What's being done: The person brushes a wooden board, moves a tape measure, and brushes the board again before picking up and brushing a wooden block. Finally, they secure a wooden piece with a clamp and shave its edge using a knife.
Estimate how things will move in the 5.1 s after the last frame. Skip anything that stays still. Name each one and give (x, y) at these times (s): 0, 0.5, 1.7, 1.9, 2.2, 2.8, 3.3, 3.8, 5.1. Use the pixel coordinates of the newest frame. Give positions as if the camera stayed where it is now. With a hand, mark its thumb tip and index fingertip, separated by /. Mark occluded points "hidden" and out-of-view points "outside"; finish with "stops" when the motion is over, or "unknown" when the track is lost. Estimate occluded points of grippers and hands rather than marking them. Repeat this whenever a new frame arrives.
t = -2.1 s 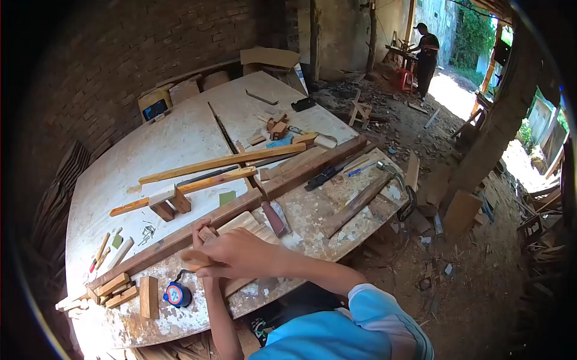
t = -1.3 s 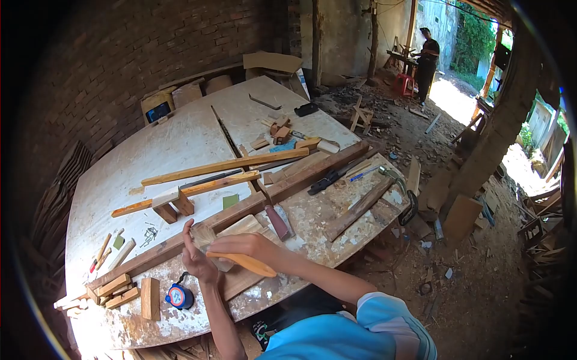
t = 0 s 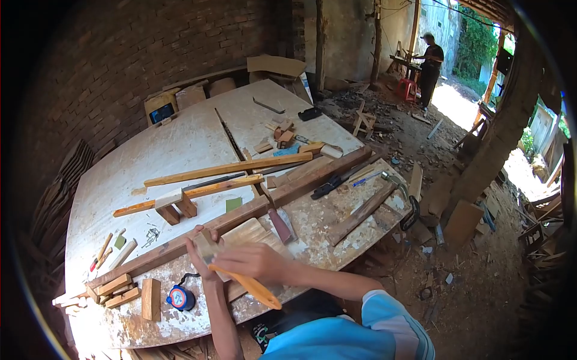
paintbrush with orange handle: (231, 274) (244, 268) (351, 223) (353, 223) (353, 220) (351, 222) (350, 224) (337, 223) (233, 261)
small pale wooden block: (211, 256) (223, 267) (203, 292) (171, 313) (112, 282) (106, 274) (105, 276) (103, 280) (103, 280)
blue tape measure: (181, 298) (181, 298) (181, 298) (181, 298) (181, 298) (181, 298) (181, 298) (181, 295) (163, 294)
left hand: (184, 240)/(203, 230) (199, 240)/(207, 229) (184, 270)/(208, 257) (165, 306)/(169, 283) (119, 290)/(114, 270) (110, 278)/(110, 266) (115, 269)/(112, 272) (186, 281)/(175, 267) (206, 269)/(197, 258)
right hand: (232, 276)/(217, 265) (237, 273)/(223, 259) (352, 215)/(362, 204) (353, 215)/(362, 204) (354, 214)/(361, 205) (352, 216)/(358, 207) (351, 216)/(356, 207) (338, 213)/(334, 211) (234, 273)/(225, 269)

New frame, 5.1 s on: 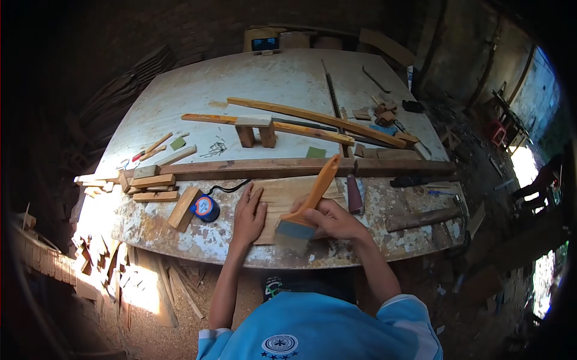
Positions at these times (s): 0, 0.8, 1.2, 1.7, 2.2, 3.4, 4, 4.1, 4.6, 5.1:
paintbrush with orange handle: (307, 207) (266, 183) (251, 196) (255, 186) (255, 184) (223, 196) (245, 190) (264, 206) (258, 222) (294, 251)
left hand: (263, 202)/(260, 188) (244, 198)/(250, 191) (234, 199)/(242, 188) (225, 197)/(229, 185) (221, 198)/(230, 188) (248, 200)/(239, 186) (251, 197)/(254, 175) (253, 209)/(264, 189) (268, 213)/(267, 206) (302, 239)/(303, 230)
right hand: (302, 218)/(294, 211) (261, 193)/(265, 186) (258, 200)/(247, 184) (259, 187)/(248, 178) (267, 199)/(254, 189) (339, 213)/(340, 196) (346, 211)/(344, 198) stops

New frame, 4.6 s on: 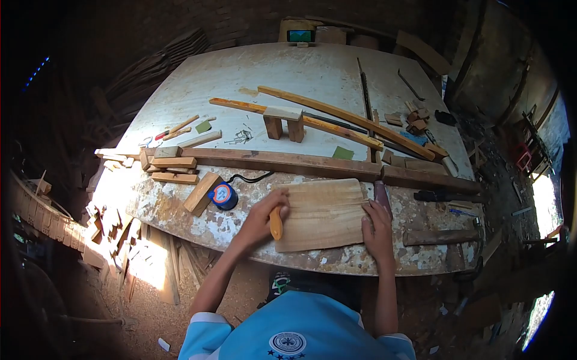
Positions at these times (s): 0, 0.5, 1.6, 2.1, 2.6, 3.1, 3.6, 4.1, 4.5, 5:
paintbrush with orange handle: (275, 218) (307, 253) (313, 251) (320, 268) (310, 236) (326, 230) (329, 233) (384, 205) (378, 209) (357, 207)
maroon sandpaper roll: (382, 196) (382, 196) (382, 196) (382, 196) (382, 196) (393, 198) (410, 212) stops
left hand: (287, 210)/(287, 203) (317, 242)/(319, 232) (324, 240)/(329, 226) (339, 267)/(347, 254) (326, 246)/(321, 241) (332, 235)/(330, 231) (333, 237)/(333, 230) (299, 201)/(306, 200) (308, 209)/(312, 209) (285, 208)/(287, 197)
right hand: (366, 220)/(366, 206) (366, 219)/(367, 206) (367, 216)/(366, 203) (368, 219)/(369, 205) (368, 220)/(367, 206) (372, 216)/(377, 204) (363, 220)/(381, 198) (379, 196)/(377, 197) (364, 210)/(365, 200) (347, 211)/(346, 201)

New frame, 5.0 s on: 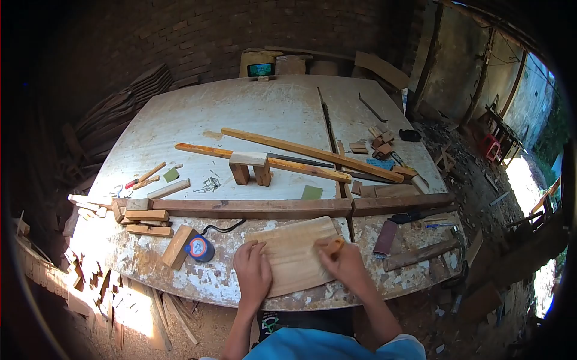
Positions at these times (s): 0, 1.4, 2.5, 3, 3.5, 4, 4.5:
paintbrush with orange handle: (333, 247) (369, 211) (281, 237) (317, 243) (331, 269) (355, 254) (392, 244)
left hand: (262, 257)/(262, 246) (253, 261)/(251, 247) (248, 264)/(249, 250) (267, 233)/(267, 230) (257, 230)/(252, 231) (253, 224)/(250, 237) (230, 266)/(235, 263)
right hand: (324, 252)/(321, 243) (356, 216)/(358, 209) (270, 246)/(275, 243) (308, 252)/(306, 239) (323, 272)/(320, 264) (354, 249)/(350, 248) (386, 241)/(385, 224)

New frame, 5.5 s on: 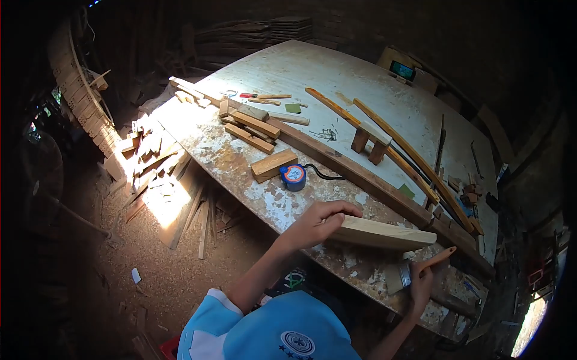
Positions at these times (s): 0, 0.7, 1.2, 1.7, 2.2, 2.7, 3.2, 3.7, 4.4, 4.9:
paintbrush with orange handle: (417, 269) (402, 255) (410, 255) (397, 258) (399, 261) (386, 238) stops
flat wide wooden board: (379, 235) (380, 227) (373, 220) (358, 233) (363, 238) stops
long black-handled knife: (467, 269) (467, 269) (467, 269) (467, 269) (467, 269) (467, 269) (467, 269) (469, 269) (478, 312) (475, 343)
left hand: (343, 220)/(356, 215) (349, 174)/(354, 179) (343, 188)/(339, 188) (342, 188)/(338, 195) (344, 192)/(340, 193) (383, 245)/(384, 243) (413, 266)/(416, 262) (463, 274)/(463, 268) (466, 325)/(475, 309) (468, 354)/(465, 355)
right hand: (414, 263)/(414, 264) (405, 257)/(411, 254) (400, 265)/(424, 247) (391, 266)/(395, 260) (392, 268)/(401, 258) (409, 302)/(419, 294) (462, 340)/(471, 341) (463, 344)/(467, 341) (479, 310)/(464, 304) (496, 345)/(492, 331)

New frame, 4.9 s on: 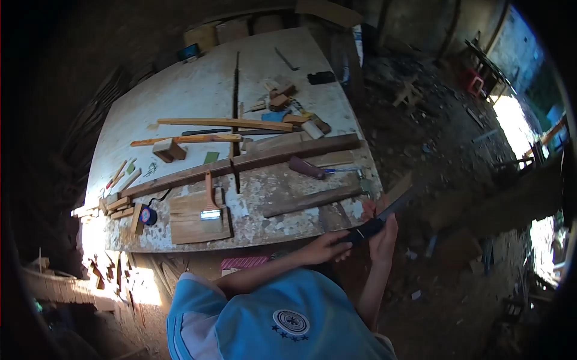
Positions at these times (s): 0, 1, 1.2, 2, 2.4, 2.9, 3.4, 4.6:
long black-handled knife: (379, 219) (415, 240) (408, 231) (408, 226) (411, 192) (411, 182) (407, 202) (407, 206)
left hand: (351, 244)/(355, 245) (397, 261)/(398, 279) (390, 256)/(397, 267) (402, 185)/(401, 183) (410, 173)/(398, 182) (409, 172)/(399, 183) (408, 175)/(399, 185) (413, 176)/(401, 181)
right hand: (394, 214)/(384, 198) (445, 232)/(411, 218) (437, 235)/(410, 214) (410, 228)/(412, 229) (407, 206)/(408, 208) (407, 196)/(407, 198) (405, 212)/(405, 215) (398, 232)/(414, 211)

